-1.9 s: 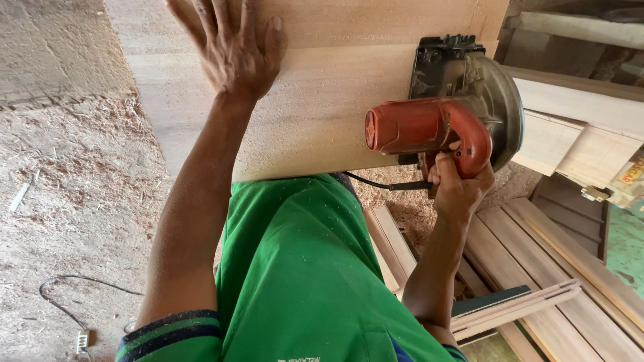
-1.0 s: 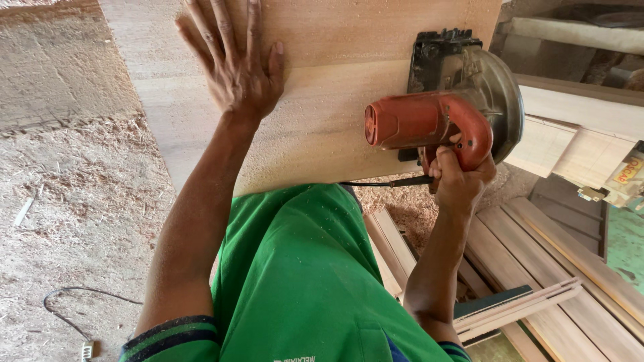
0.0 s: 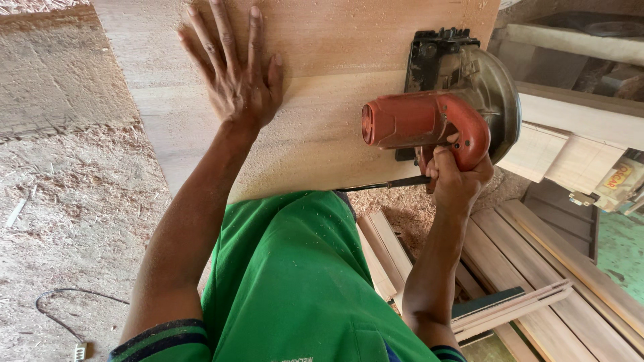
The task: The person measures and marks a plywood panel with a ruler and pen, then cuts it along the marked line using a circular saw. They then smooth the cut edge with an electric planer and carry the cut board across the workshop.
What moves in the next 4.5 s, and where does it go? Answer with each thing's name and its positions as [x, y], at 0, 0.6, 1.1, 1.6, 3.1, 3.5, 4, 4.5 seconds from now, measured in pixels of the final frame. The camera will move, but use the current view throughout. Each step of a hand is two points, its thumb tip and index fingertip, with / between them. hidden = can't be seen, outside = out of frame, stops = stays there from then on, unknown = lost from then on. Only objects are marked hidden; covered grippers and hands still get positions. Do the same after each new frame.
plywood panel: [300, 93] [300, 86] [302, 82] [301, 78] [297, 33] [294, 17] [290, 7] outside
red circular saw: [446, 111] [449, 99] [453, 91] [454, 79] [465, 27] [489, 5] outside outside
left hand: [272, 56]/[252, 4] [278, 59]/[257, 12] [276, 57]/[257, 5] [275, 59]/[258, 5] [278, 44]/outside [312, 104]/[284, 63] [309, 101]/[283, 62] [305, 97]/[282, 61]
right hand: [442, 147]/[452, 137] [446, 138]/[455, 127] [449, 131]/[458, 120] [451, 121]/[460, 109] [461, 74]/[472, 59] [480, 59]/[494, 43] [481, 41]/[495, 28] [482, 30]/[497, 14]

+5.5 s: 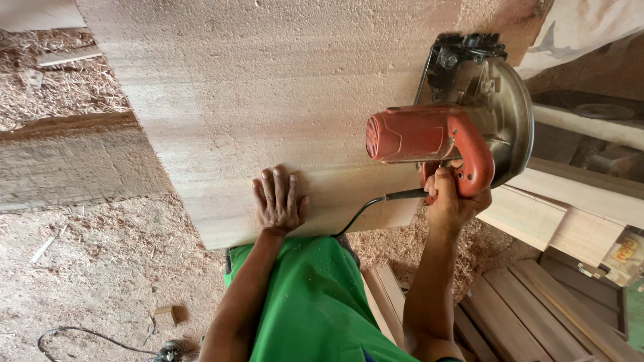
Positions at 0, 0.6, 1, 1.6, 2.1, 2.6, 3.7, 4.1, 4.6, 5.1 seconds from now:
plywood panel: [292, 106] [289, 105] [288, 107] [284, 110] [281, 113] [281, 116] [284, 119] [280, 126] [281, 135] [283, 146]
left hand: [306, 196]/[292, 174] [305, 198]/[291, 178] [305, 204]/[292, 184] [305, 210]/[293, 192] [305, 215]/[292, 197] [306, 219]/[294, 202] [306, 229]/[294, 212] [305, 232]/[295, 215] [305, 236]/[295, 221] [305, 241]/[296, 226]

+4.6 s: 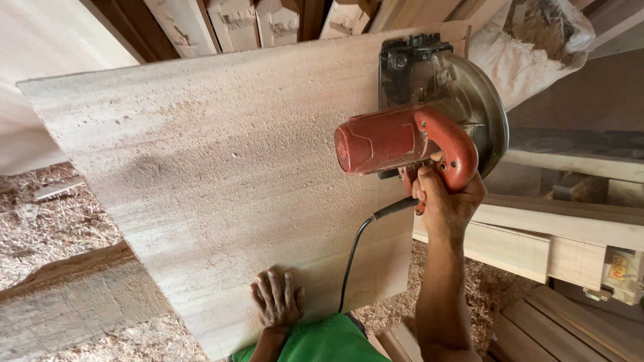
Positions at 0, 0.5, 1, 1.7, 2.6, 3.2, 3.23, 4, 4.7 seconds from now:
plywood panel: [257, 181] [262, 193] [267, 202] [266, 203] [264, 207] [257, 197] [258, 197] [297, 235] [339, 306]
red circular saw: [428, 123] [426, 124] [423, 124] [421, 123] [412, 117] [388, 18] [383, 17] [458, 253] [429, 289]
left hand: [301, 288]/[286, 272] [302, 294]/[288, 278] [302, 298]/[288, 283] [301, 304]/[285, 286] [301, 303]/[283, 282] [283, 285]/[268, 268] [282, 283]/[267, 266] [264, 246]/[248, 227] [433, 338]/[451, 310]
right hand: [426, 170]/[435, 158] [424, 167]/[433, 156] [420, 167]/[428, 156] [418, 167]/[427, 154] [412, 158]/[419, 144] [391, 52]/[404, 31] [391, 49]/[404, 29] [466, 302]/[482, 289] [424, 341]/[425, 331]

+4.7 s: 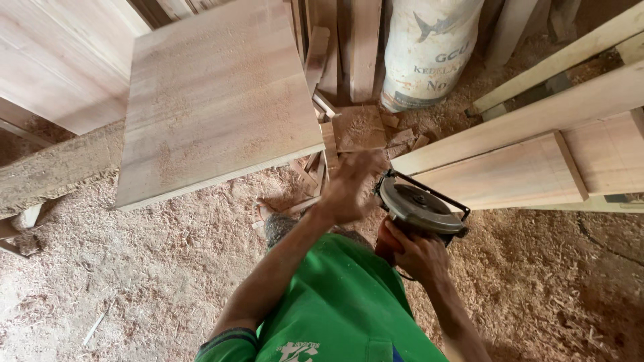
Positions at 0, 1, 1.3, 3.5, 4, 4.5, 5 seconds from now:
plywood panel: [216, 101] [226, 125] [225, 131] hidden hidden [211, 179] [246, 149]
red circular saw: [418, 211] [444, 240] [447, 244] [367, 223] stops
orange-red electric planer: [315, 221] [315, 221] [315, 221] [315, 221] [315, 221] [315, 245] [348, 231]
left hand: [369, 201]/[373, 157] [237, 180]/[261, 156] [262, 186]/[278, 157] unknown
right hand: [397, 248]/[388, 225] [417, 274]/[409, 246] [415, 276]/[409, 248] [302, 238]/[303, 229] [289, 327]/[294, 323] [324, 228]/[323, 232] [340, 217]/[344, 216]

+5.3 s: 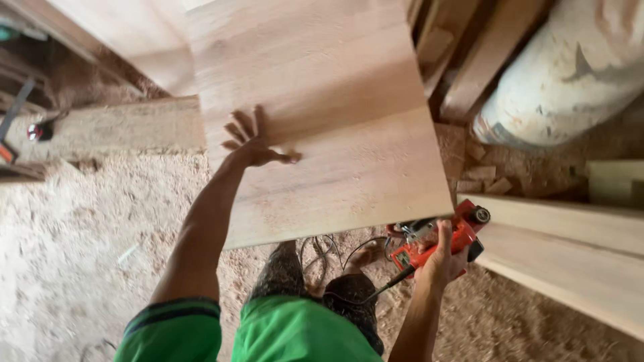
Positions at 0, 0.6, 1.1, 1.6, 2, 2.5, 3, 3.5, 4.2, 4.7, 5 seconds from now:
plywood panel: [322, 121] [311, 106] [311, 102] [260, 100] [180, 246] [184, 234] [192, 240] [150, 239] [187, 244] [203, 229] [191, 235]
orange-red electric planer: [443, 239] [413, 240] [401, 242] [374, 242] [381, 253] [391, 320] [360, 325] [296, 240] [207, 252] [187, 262] [159, 267]
left hand: [296, 159]/[252, 109] [288, 67]/[236, 35] outside outside [185, 263]/[127, 208] [200, 244]/[183, 226] [177, 248]/[175, 234] [176, 241]/[155, 217] [167, 234]/[161, 242] [222, 240]/[236, 235] [221, 232]/[219, 219]
right hand: [445, 225]/[453, 223] [437, 211]/[434, 217] [435, 218]/[427, 228] [405, 206]/[394, 213] [391, 226]/[387, 232] [392, 288]/[387, 294] [358, 280]/[355, 283] [298, 217]/[300, 218] [205, 240]/[220, 239] [183, 253]/[201, 248] [150, 255]/[172, 251]

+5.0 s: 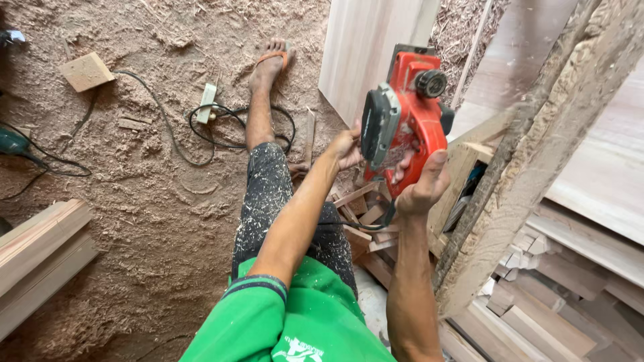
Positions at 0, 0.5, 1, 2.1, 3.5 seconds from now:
plywood panel: [372, 50] [374, 27] [388, 21] [373, 68] [409, 25]
orange-red electric planer: [406, 121] outside outside [400, 160] [492, 146]
left hand: [365, 113]/[385, 119] [368, 110]/[382, 119] [371, 110]/[379, 117] [373, 121]/[384, 127] [395, 126]/[403, 128]
right hand: [446, 154]/[416, 142] outside outside [435, 205]/[407, 190] [555, 178]/[515, 157]

